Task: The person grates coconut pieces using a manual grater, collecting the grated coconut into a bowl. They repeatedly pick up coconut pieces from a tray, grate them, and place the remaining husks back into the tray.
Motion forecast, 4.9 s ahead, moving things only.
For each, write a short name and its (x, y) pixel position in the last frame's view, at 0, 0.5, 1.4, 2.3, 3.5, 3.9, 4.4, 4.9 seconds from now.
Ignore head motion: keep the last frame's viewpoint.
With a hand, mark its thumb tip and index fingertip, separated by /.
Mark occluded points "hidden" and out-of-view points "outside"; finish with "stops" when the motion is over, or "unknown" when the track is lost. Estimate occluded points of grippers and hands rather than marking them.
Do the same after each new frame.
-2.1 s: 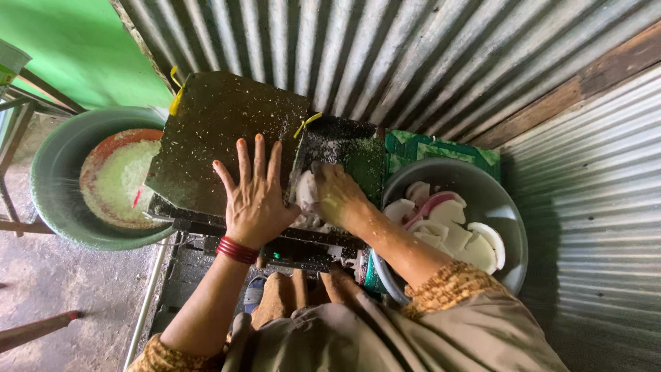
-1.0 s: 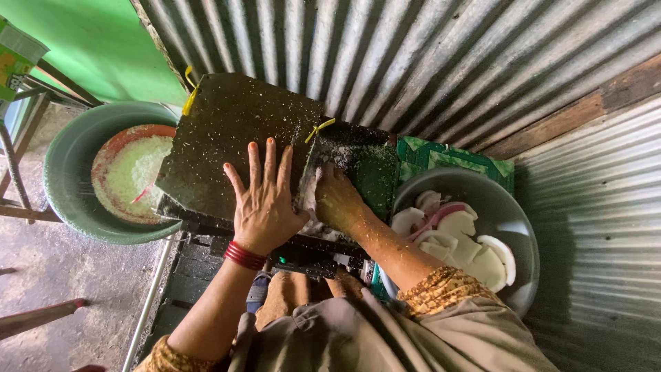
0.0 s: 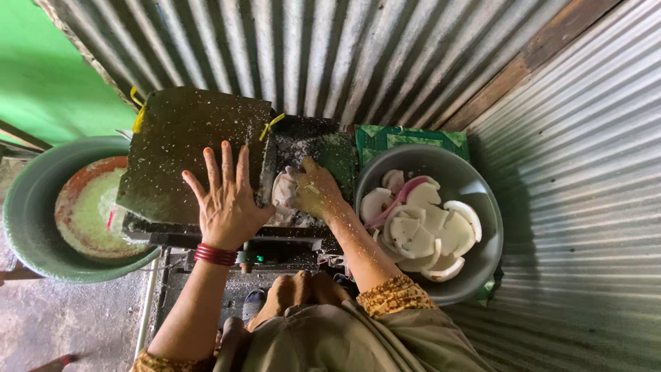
left hand: (271, 209)/(241, 146) (271, 211)/(240, 147) (268, 208)/(236, 149) (271, 209)/(237, 149) (270, 208)/(237, 149) (272, 207)/(241, 148) (278, 196)/(239, 145) (270, 202)/(238, 144)
right hand: (289, 207)/(289, 171) (290, 207)/(287, 171) (289, 204)/(296, 175) (295, 201)/(293, 195) (297, 212)/(296, 210) (287, 209)/(286, 206) (345, 192)/(340, 188) (425, 171)/(419, 163)

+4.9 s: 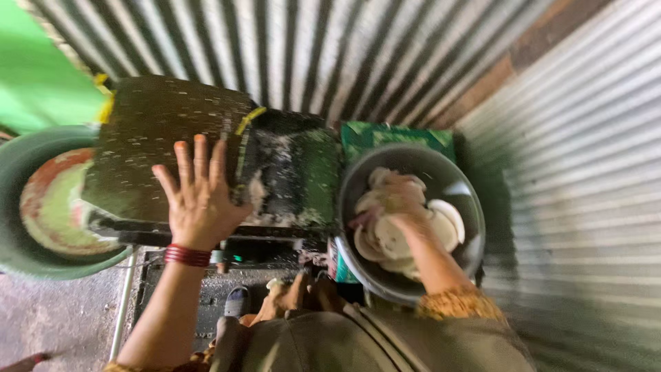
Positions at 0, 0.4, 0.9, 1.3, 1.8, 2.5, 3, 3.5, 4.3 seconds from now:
white coconut piece: (390, 198) (296, 186) (272, 195) (273, 193) (267, 195) (268, 197) (267, 194) (266, 193) (271, 196)
right hand: (411, 170)/(406, 162) (305, 185)/(283, 182) (286, 197)/(267, 184) (286, 210)/(274, 180) (290, 200)/(279, 177) (281, 217)/(287, 191) (296, 203)/(297, 195) (284, 201)/(284, 193) (286, 205)/(290, 195)

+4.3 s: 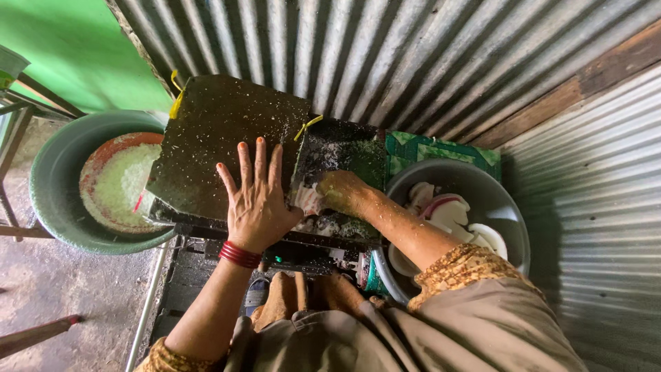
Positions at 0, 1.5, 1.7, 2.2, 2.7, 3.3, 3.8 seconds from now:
curved white coconut piece: hidden (464, 214) (451, 215) (435, 187) (329, 189) (318, 203) (313, 201)
right hand: (321, 209)/(326, 199) (451, 211)/(455, 205) (445, 219)/(447, 212) (453, 191)/(454, 176) (319, 202)/(327, 187) (328, 222)/(321, 183) (321, 216)/(318, 184)

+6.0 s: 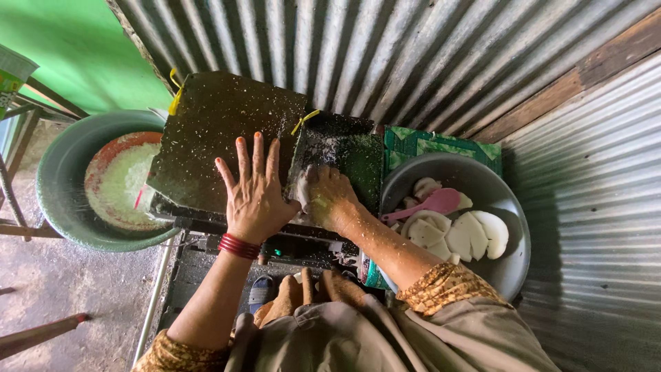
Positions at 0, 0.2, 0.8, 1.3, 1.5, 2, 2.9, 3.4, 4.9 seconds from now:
right hand: (308, 201)/(310, 172) (308, 204)/(312, 168) (319, 199)/(313, 180) (311, 203)/(319, 164) (326, 199)/(317, 184) (329, 193)/(324, 182) (332, 193)/(325, 182) (325, 194)/(321, 184) (455, 221)/(455, 208)

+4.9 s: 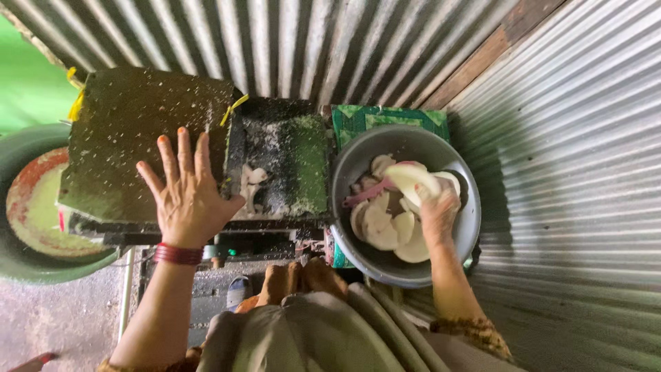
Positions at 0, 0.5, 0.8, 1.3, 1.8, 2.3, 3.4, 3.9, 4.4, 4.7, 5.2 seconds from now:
large white coconut piece: (413, 182) (273, 166) (263, 177) (262, 173) (256, 177) (250, 178) (257, 178) (249, 182) (251, 185) stops
left hand: (242, 199)/(198, 132) (238, 203)/(193, 139) (238, 200)/(193, 138) (235, 207)/(191, 140) stops
right hand: (405, 192)/(403, 180) (293, 152)/(274, 139) (287, 173)/(269, 149) (280, 157)/(255, 144) (284, 167)/(281, 153) (268, 173)/(263, 154) (297, 178)/(300, 172) (267, 185)/(260, 161) (265, 204)/(260, 165) (265, 199)/(264, 178) (261, 203)/(259, 190)

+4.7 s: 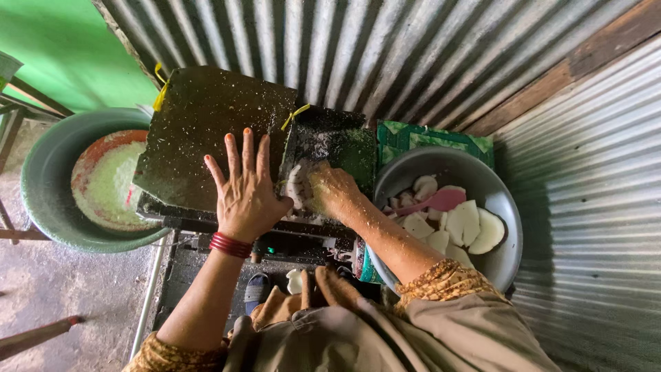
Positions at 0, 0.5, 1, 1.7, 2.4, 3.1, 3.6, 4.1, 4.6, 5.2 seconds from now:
left hand: (284, 202)/(260, 134) (286, 199)/(262, 134) (298, 198)/(263, 136) (289, 202)/(262, 134) stops
right hand: (310, 199)/(313, 178) (305, 202)/(305, 189) (322, 189)/(318, 152) (320, 187)/(315, 179) (312, 197)/(311, 168) (324, 215)/(309, 181) (322, 216)/(316, 177) (311, 196)/(315, 179) (316, 194)/(313, 178) (318, 198)/(318, 195)

